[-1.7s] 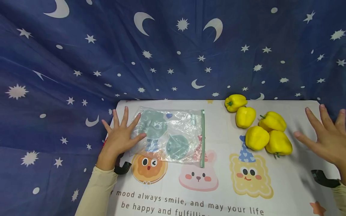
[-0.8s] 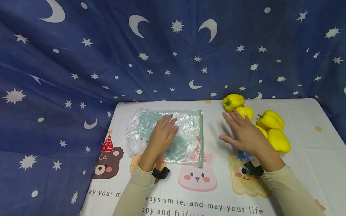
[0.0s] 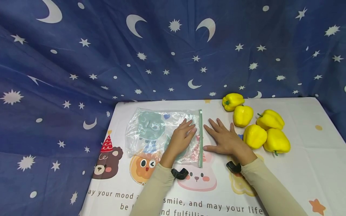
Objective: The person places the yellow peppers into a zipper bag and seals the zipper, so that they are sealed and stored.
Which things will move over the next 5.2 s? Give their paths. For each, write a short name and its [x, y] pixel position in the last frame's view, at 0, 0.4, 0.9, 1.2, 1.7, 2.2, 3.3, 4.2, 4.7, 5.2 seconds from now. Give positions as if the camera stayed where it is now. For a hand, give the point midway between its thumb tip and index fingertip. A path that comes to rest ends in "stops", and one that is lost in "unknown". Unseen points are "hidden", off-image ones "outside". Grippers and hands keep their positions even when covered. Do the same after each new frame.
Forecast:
left hand: [195, 127] [195, 129] [199, 135] [201, 136] [200, 136] [200, 138] [186, 134] [185, 130] [178, 129] [180, 130]

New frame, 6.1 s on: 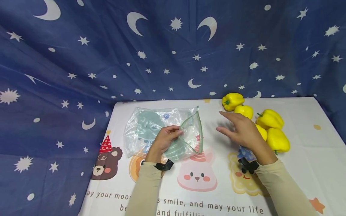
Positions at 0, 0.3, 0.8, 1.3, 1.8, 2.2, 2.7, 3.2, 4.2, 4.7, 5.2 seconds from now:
yellow bell pepper: [244, 112] [244, 112] [242, 116] [241, 115] [242, 115] [240, 115] [230, 118] [222, 121] [206, 128] [201, 129] [202, 127]
right hand: [219, 121] [231, 116] [240, 114] [243, 115] [242, 115] [242, 115] [232, 118] [224, 121] [207, 128] [200, 128] [202, 128]

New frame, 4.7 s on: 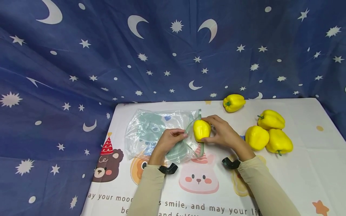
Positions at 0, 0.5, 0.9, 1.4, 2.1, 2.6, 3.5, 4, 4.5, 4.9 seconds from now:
yellow bell pepper: [202, 130] [203, 129] [201, 127] [202, 127] [201, 127] [202, 127] [198, 129] [194, 128] stops
right hand: [201, 130] [203, 129] [204, 126] [203, 125] [202, 123] [205, 124] [203, 119] [200, 121] [205, 131] [203, 129]

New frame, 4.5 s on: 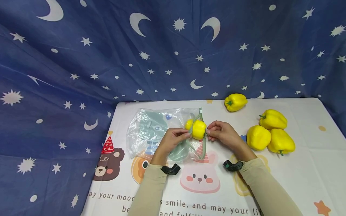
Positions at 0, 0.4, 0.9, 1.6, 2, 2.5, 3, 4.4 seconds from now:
yellow bell pepper: [196, 129] [196, 127] [193, 123] [190, 122] stops
right hand: [206, 131] [205, 129] [200, 128] [199, 126] [200, 128] [204, 125] [219, 108] [241, 99]

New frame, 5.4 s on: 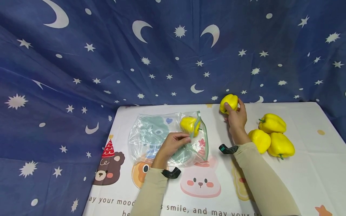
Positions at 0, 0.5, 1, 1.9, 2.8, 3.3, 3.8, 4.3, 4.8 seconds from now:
yellow bell pepper: [229, 104] [220, 113] [216, 123] [208, 137] [200, 145] [196, 147] [193, 149] [191, 149] [190, 150]
right hand: [233, 100] [220, 107] [218, 118] [212, 132] [207, 140] [206, 143] [205, 144] [201, 146] [205, 145]

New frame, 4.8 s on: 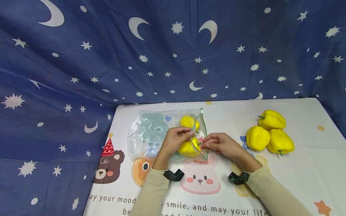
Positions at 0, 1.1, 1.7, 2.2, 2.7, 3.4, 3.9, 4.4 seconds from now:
yellow bell pepper: [258, 138] [258, 138] [257, 139] [256, 138] [254, 139] [240, 132] [225, 130] [214, 127]
right hand: [204, 143] [243, 125] [256, 130] [256, 132] [254, 134] [241, 129] [229, 127] [219, 126]

